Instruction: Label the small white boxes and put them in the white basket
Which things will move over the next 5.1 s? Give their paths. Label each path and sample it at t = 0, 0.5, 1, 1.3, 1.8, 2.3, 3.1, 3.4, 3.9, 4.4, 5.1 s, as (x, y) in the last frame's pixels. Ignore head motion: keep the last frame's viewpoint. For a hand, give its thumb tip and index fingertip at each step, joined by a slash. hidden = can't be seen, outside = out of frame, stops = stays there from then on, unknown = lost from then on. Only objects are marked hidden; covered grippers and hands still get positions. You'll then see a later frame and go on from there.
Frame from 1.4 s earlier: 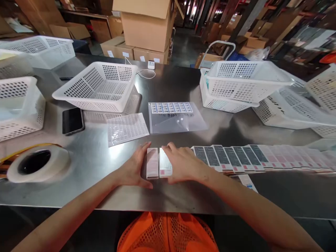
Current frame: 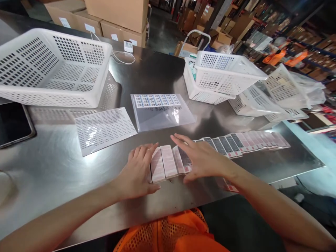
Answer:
small white box with QR label: (230, 185) (230, 185) (230, 185) (230, 185) (230, 185) (239, 183) (247, 183) (245, 181) (245, 180) (247, 180) (250, 181)
small white box: (169, 161) (168, 162) (165, 164) (168, 163) (171, 161) (175, 158) stops
small white box: (178, 160) (177, 158) (176, 158) (178, 160) (181, 162) (186, 155) stops
small white box: (186, 160) (186, 160) (186, 160) (186, 160) (186, 160) (195, 157) (195, 154) stops
small white box: (209, 144) (209, 144) (209, 144) (209, 144) (209, 144) (209, 144) (209, 144) (211, 152) hidden hidden hidden
small white box: (218, 146) (218, 146) (218, 146) (218, 146) (218, 146) (218, 146) (218, 146) (218, 146) (208, 159) hidden hidden
small white box: (225, 145) (225, 145) (225, 145) (225, 145) (225, 145) (225, 145) (225, 145) (225, 145) (225, 145) (213, 153) hidden
small white box: (232, 143) (232, 143) (232, 143) (232, 143) (232, 143) (232, 143) (232, 143) (232, 143) (232, 143) (232, 143) (219, 152)
left hand: (157, 185)/(157, 145) (168, 179)/(165, 146) (161, 181)/(161, 149) (190, 179)/(188, 141) (180, 175)/(185, 139) (202, 170)/(203, 132) (198, 169)/(199, 136) (223, 169)/(220, 135) (218, 171)/(216, 135) (218, 162)/(216, 132) (222, 161)/(223, 132)
right hand: (182, 178)/(170, 136) (181, 176)/(170, 136) (196, 175)/(184, 136) (207, 197)/(204, 175) (227, 215)/(231, 208) (243, 188)/(247, 184) (246, 187)/(250, 184) (241, 186)/(247, 182) stops

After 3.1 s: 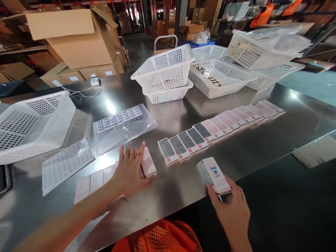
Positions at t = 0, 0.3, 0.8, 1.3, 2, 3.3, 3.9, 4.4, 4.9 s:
small white box with QR label: (215, 176) (214, 174) (212, 174) (210, 174) (210, 174) (210, 174) (215, 174) (219, 167) (219, 167)
small white box: (148, 162) (143, 158) stops
small white box: (178, 146) (178, 146) (160, 163) hidden hidden hidden hidden hidden hidden
small white box: (187, 141) (187, 141) (187, 141) (168, 153) hidden hidden hidden hidden hidden
small white box: (196, 137) (196, 137) (196, 137) (196, 137) (178, 150) hidden hidden hidden hidden
small white box: (203, 131) (203, 131) (203, 131) (203, 131) (203, 131) (195, 140) (193, 142) (191, 142) (196, 138)
small strip of QR labels: hidden hidden hidden hidden hidden hidden hidden (227, 200) (199, 195)
left hand: (151, 176)/(143, 142) (179, 168)/(169, 133) (172, 172)/(160, 135) (172, 162)/(162, 131) (180, 159)/(173, 128) (201, 145)/(193, 117) (201, 147)/(191, 133) (198, 164)/(186, 130) (198, 160)/(187, 136)
right hand: (210, 182)/(222, 176) (208, 182)/(220, 174) (207, 181)/(217, 173) (208, 181)/(217, 174) (208, 181)/(217, 174) (209, 183)/(217, 175) (213, 182)/(220, 175) (216, 179)/(244, 175) (197, 172)/(203, 164)

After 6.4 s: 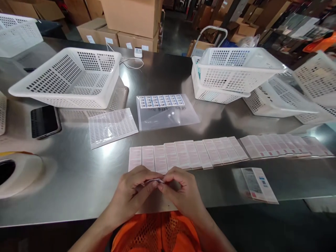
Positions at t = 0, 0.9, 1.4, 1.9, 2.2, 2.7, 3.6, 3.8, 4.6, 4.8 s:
small strip of QR labels: (155, 181) (145, 186) (140, 188) (136, 190) (117, 195) (108, 193) (110, 191) (112, 183) (129, 186) (126, 185)
left hand: (155, 180)/(163, 177) (145, 190)/(144, 188) unknown
right hand: (158, 184)/(159, 187) (151, 192)/(145, 184) (149, 197)/(151, 189) (168, 165)/(168, 166) (142, 153)/(144, 159) (134, 153)/(138, 164) (136, 158)/(145, 159) (115, 190)/(127, 176) (147, 164)/(149, 167) (150, 150)/(153, 160)

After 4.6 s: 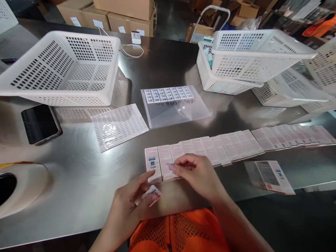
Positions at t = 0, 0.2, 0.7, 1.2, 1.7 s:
small strip of QR labels: (152, 194) (147, 191) (141, 190) (154, 188) (163, 193)
left hand: (154, 192)/(153, 172) (149, 190)/(149, 174) (143, 187)/(142, 175) (157, 189)/(155, 172) (166, 190)/(158, 197)
right hand: (169, 168)/(171, 172) (169, 153)/(172, 162) (167, 154)/(172, 163) (160, 187)/(163, 182) (171, 189)/(172, 195)

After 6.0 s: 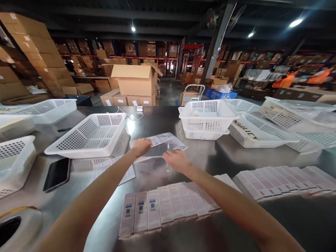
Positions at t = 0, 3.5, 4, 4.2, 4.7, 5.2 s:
sheet of QR labels: hidden hidden hidden hidden (146, 245) (151, 250)
right hand: (164, 154)/(167, 157) (164, 195)/(170, 184) (164, 195)/(171, 185) (164, 196)/(171, 185) (160, 209)/(163, 202) (178, 190)/(178, 185)

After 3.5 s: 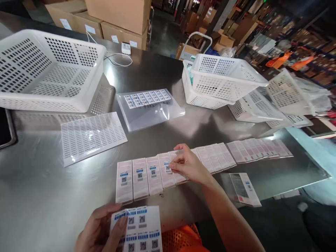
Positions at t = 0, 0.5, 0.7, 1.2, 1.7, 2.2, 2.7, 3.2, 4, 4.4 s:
sheet of QR labels: hidden hidden hidden (156, 218) (160, 220) (157, 219) (170, 214) (171, 217) (177, 219) (186, 218)
right hand: (168, 164)/(174, 152) (167, 163)/(174, 153) (167, 164)/(175, 153) (168, 181)/(169, 173) (186, 160)/(185, 155) (178, 160)/(184, 151) (176, 181)/(177, 173) (197, 160)/(199, 156) (186, 160)/(193, 150) (180, 203)/(178, 203)

